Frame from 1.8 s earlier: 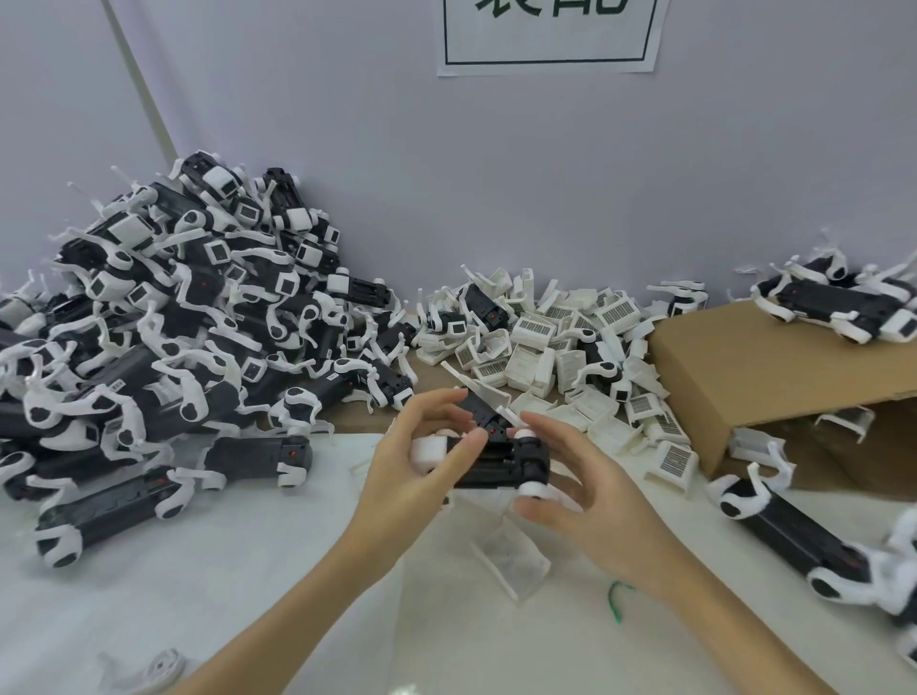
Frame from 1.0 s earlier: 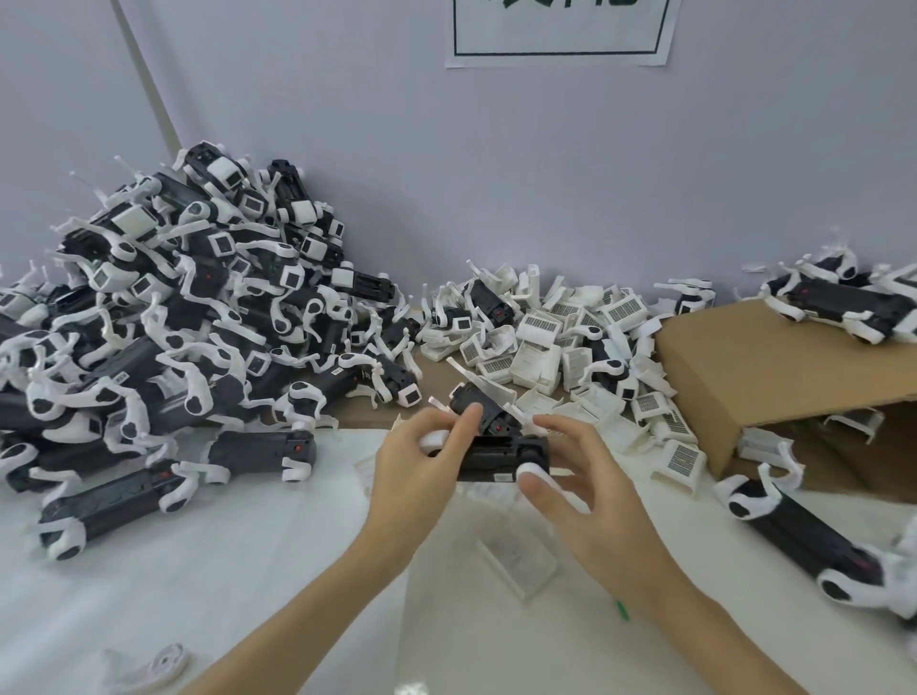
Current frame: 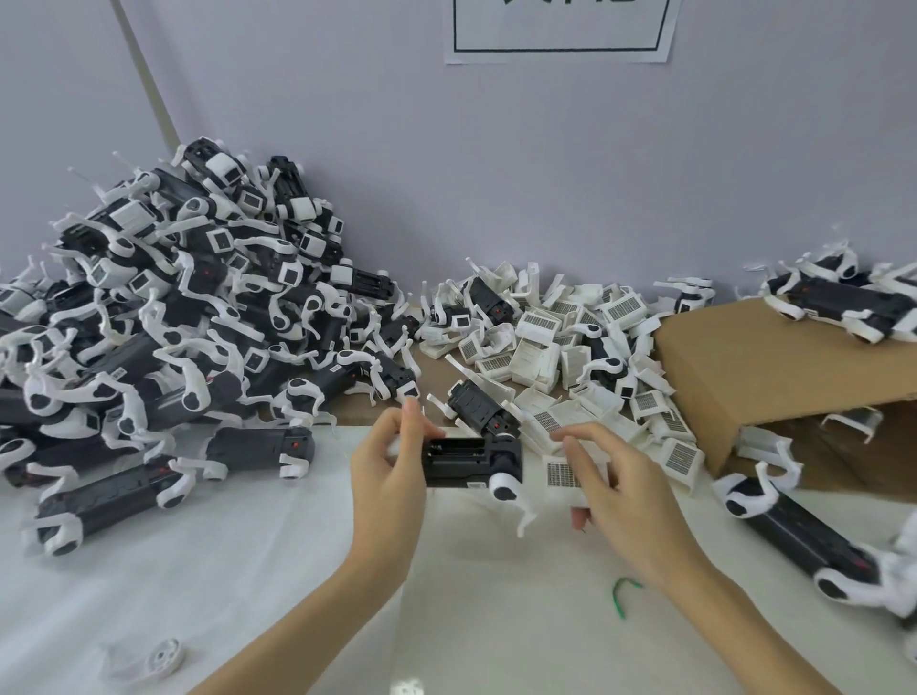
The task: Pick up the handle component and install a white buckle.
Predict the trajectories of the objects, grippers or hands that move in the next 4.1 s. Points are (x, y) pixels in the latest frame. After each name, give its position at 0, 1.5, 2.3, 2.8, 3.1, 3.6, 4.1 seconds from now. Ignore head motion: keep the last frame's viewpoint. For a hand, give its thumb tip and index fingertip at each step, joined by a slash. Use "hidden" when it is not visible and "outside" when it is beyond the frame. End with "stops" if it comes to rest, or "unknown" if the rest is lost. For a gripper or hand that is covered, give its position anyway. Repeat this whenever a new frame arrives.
black and white handle component: (458, 461) (497, 479) (499, 467) (500, 479) (496, 478) stops
white buckle with grille: (570, 477) (507, 483) (515, 479) (515, 491) (513, 487) stops
left hand: (411, 398)/(439, 443) (484, 449)/(485, 425) (495, 473)/(490, 423) (492, 482)/(492, 431) (492, 473)/(488, 431) (461, 449)/(485, 438) (464, 456)/(480, 431)
right hand: (569, 440)/(553, 448) (519, 486)/(504, 460) (528, 479)/(510, 442) (527, 487)/(508, 451) (501, 499)/(497, 436) (496, 505)/(496, 449) (511, 490)/(512, 435)

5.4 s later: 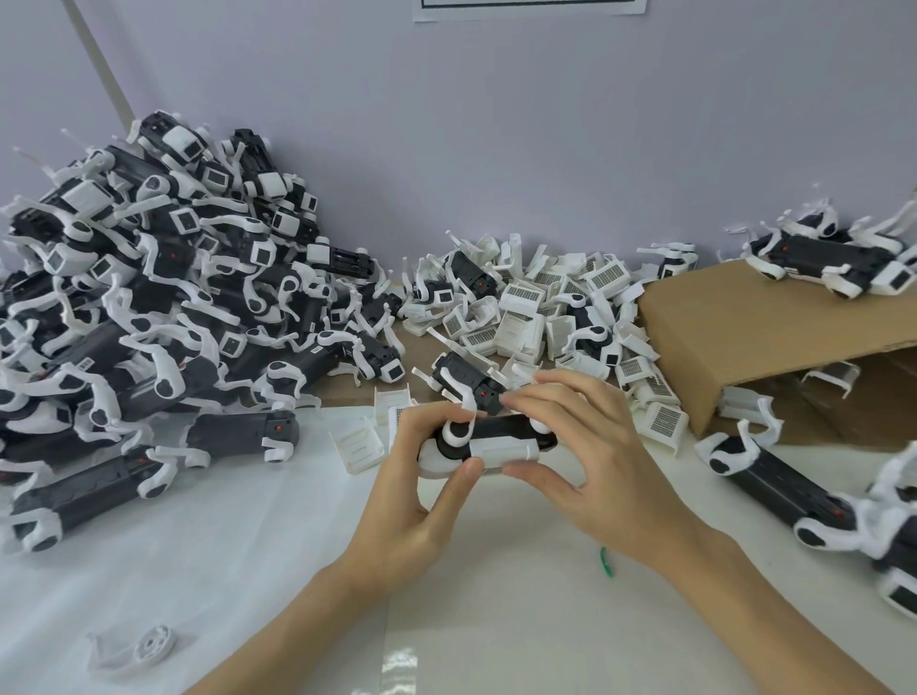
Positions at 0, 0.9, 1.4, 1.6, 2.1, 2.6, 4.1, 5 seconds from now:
black and white handle component: (486, 441) (483, 456) (481, 459) (515, 458) (487, 449) (489, 450) (502, 444) (485, 470)
white buckle with grille: (503, 453) (493, 468) (491, 469) (524, 441) (487, 432) (488, 434) (510, 472) (489, 480)
left hand: (472, 455)/(466, 415) (467, 450)/(466, 420) (469, 439)/(463, 410) (507, 482)/(485, 404) (481, 456)/(480, 420) (482, 454)/(481, 421) (487, 447)/(464, 385) (473, 460)/(477, 428)
right hand: (503, 457)/(512, 403) (499, 460)/(506, 434) (500, 459)/(491, 434) (540, 406)/(523, 429) (497, 471)/(491, 414) (501, 471)/(494, 419) (518, 447)/(510, 410) (481, 474)/(479, 447)

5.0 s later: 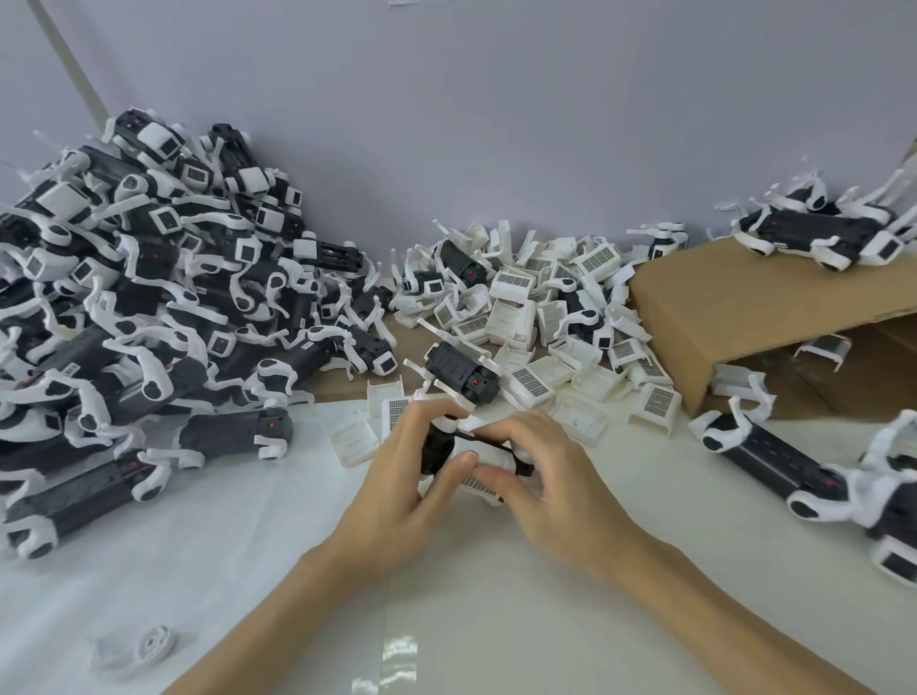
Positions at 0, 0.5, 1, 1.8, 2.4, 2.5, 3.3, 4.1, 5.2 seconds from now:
black and white handle component: (479, 457) (479, 452) (486, 460) (486, 448) (509, 423) (509, 425) (489, 438) stops
white buckle with grille: (483, 467) (490, 460) (498, 463) (497, 451) (525, 432) (525, 434) (505, 432) stops
left hand: (466, 448)/(469, 416) (477, 437)/(471, 411) (487, 456)/(479, 419) (460, 421)/(477, 398) (483, 459)/(490, 406) (481, 457)/(490, 406) (518, 439)/(484, 376) (467, 410)/(468, 406) (486, 417)/(476, 400)
right hand: (475, 462)/(472, 435) (484, 451)/(476, 429) (477, 449)/(478, 439) (482, 440)/(478, 408) (508, 398)/(476, 414) (509, 398)/(475, 413) (483, 459)/(472, 409) (470, 460)/(466, 403) (474, 451)/(481, 394)

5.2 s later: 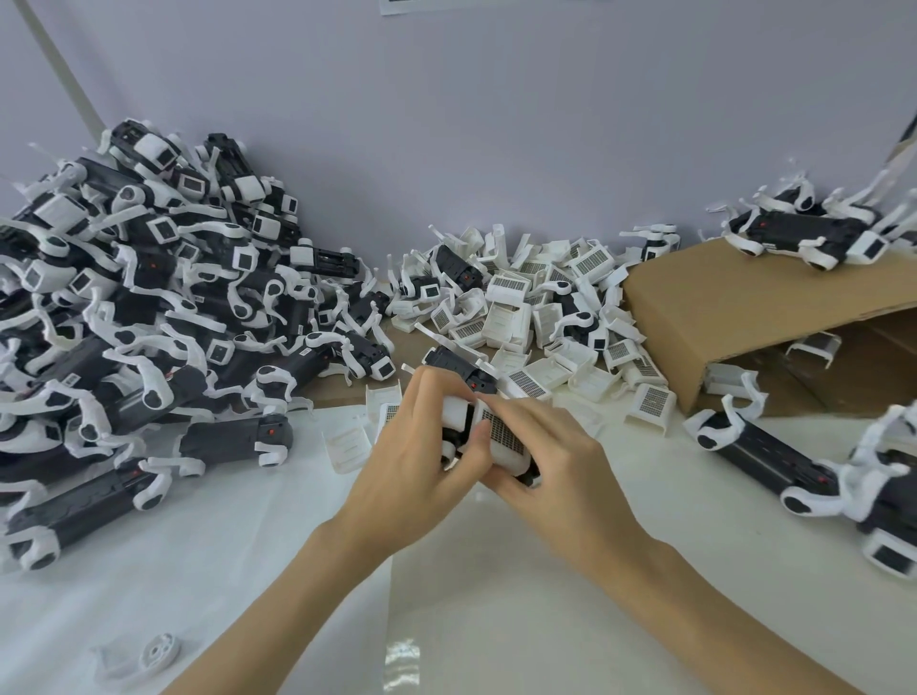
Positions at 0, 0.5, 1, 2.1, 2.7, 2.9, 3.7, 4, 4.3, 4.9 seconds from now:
black and white handle component: (487, 437) (482, 440) (476, 438) (483, 456) (482, 453) (481, 452) (481, 398) (501, 403) (488, 459) (483, 458)
white buckle with grille: (504, 440) (495, 435) (486, 438) (493, 462) (494, 462) (492, 460) (487, 395) (513, 414) (492, 462) (493, 461)
left hand: (484, 420)/(473, 403) (469, 413)/(459, 399) (457, 419)/(461, 388) (475, 473)/(484, 407) (480, 470)/(488, 405) (477, 466)/(486, 402) (458, 404)/(457, 389) (485, 414)/(459, 362) (479, 477)/(480, 424) (475, 459)/(474, 438)
right hand: (472, 453)/(478, 397) (496, 434)/(469, 410) (484, 448)/(471, 417) (472, 489)/(492, 437) (480, 487)/(497, 442) (476, 490)/(493, 445) (499, 408)/(486, 417) (490, 422)/(492, 412) (476, 481)/(483, 441) (485, 457)/(483, 445)

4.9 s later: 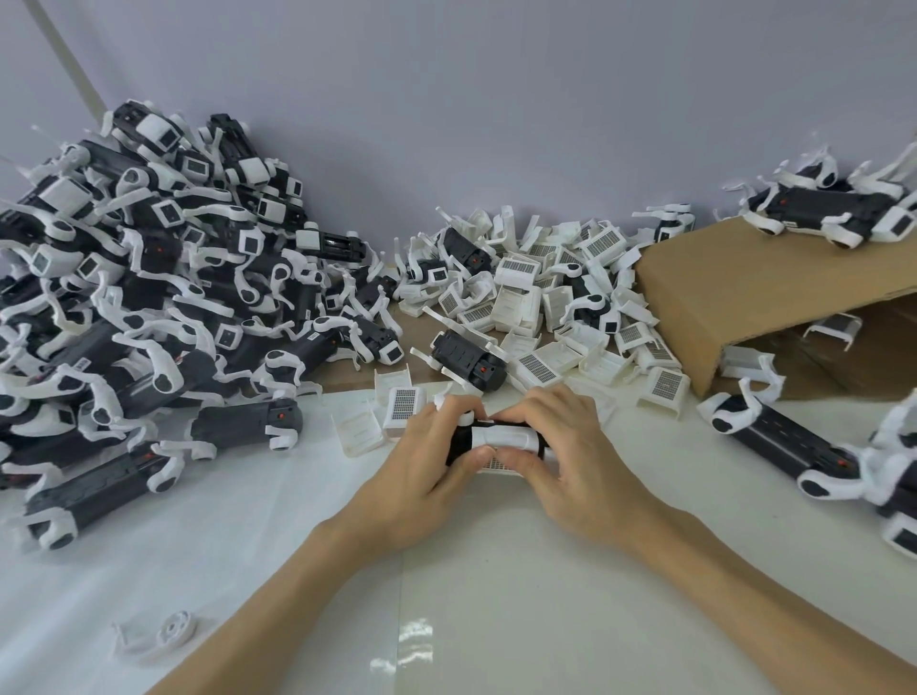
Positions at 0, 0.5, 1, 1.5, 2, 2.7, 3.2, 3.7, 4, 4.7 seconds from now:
black and white handle component: (494, 441) (493, 443) (508, 436) (510, 443) (480, 394) (493, 427) (457, 415) (459, 418) (465, 430) (453, 433)
white buckle with grille: (504, 444) (504, 444) (524, 437) (527, 444) (496, 392) (514, 434) (537, 383) (564, 411) (590, 410) (618, 461)
left hand: (486, 443)/(485, 422) (490, 440)/(484, 423) (488, 460)/(487, 388) (487, 468)/(483, 413) (472, 433)/(455, 391) (511, 392)/(495, 386) (435, 361)/(433, 384) (419, 368)/(441, 393) (422, 380)/(445, 406) (409, 389)/(435, 414)
right hand: (496, 440)/(494, 429) (500, 442)/(495, 431) (511, 432)/(503, 401) (491, 454)/(510, 425) (513, 390)/(545, 390) (481, 452)/(469, 409) (517, 406)/(520, 348) (589, 409)/(573, 399) (619, 419)/(583, 369) (517, 384)/(541, 359)

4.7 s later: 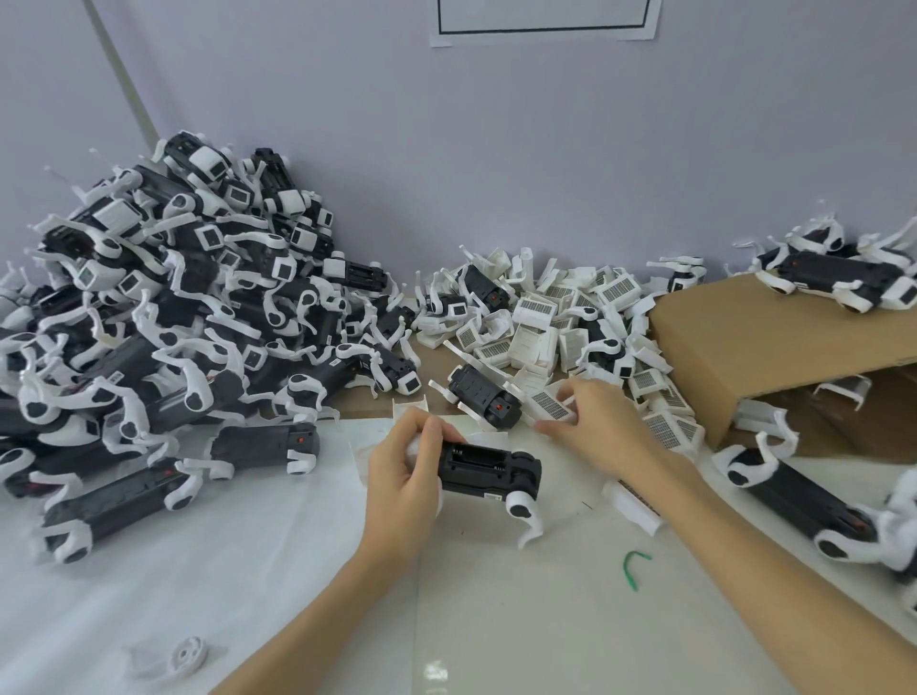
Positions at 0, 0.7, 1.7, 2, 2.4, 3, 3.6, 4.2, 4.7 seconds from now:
black and white handle component: (474, 470) (488, 472) (504, 470) (508, 477) (510, 467) (509, 476) (517, 467) (512, 459) (519, 461)
white buckle with grille: (549, 406) (533, 426) (527, 469) (528, 479) (525, 474) (526, 487) (521, 449) (516, 449) (537, 455)
left hand: (434, 422)/(457, 449) (443, 422)/(465, 443) (494, 430)/(488, 421) (500, 440)/(489, 410) (507, 469)/(504, 423) (506, 465)/(507, 434) (507, 468)/(506, 435) (504, 464)/(500, 439) (513, 475)/(526, 442)
right hand: (534, 423)/(558, 399) (546, 428)/(520, 394) (505, 493)/(508, 459) (518, 465)/(504, 441) (513, 483)/(515, 435) (516, 476)/(511, 450) (530, 481)/(515, 438) (519, 483)/(514, 434) (541, 444)/(514, 434)

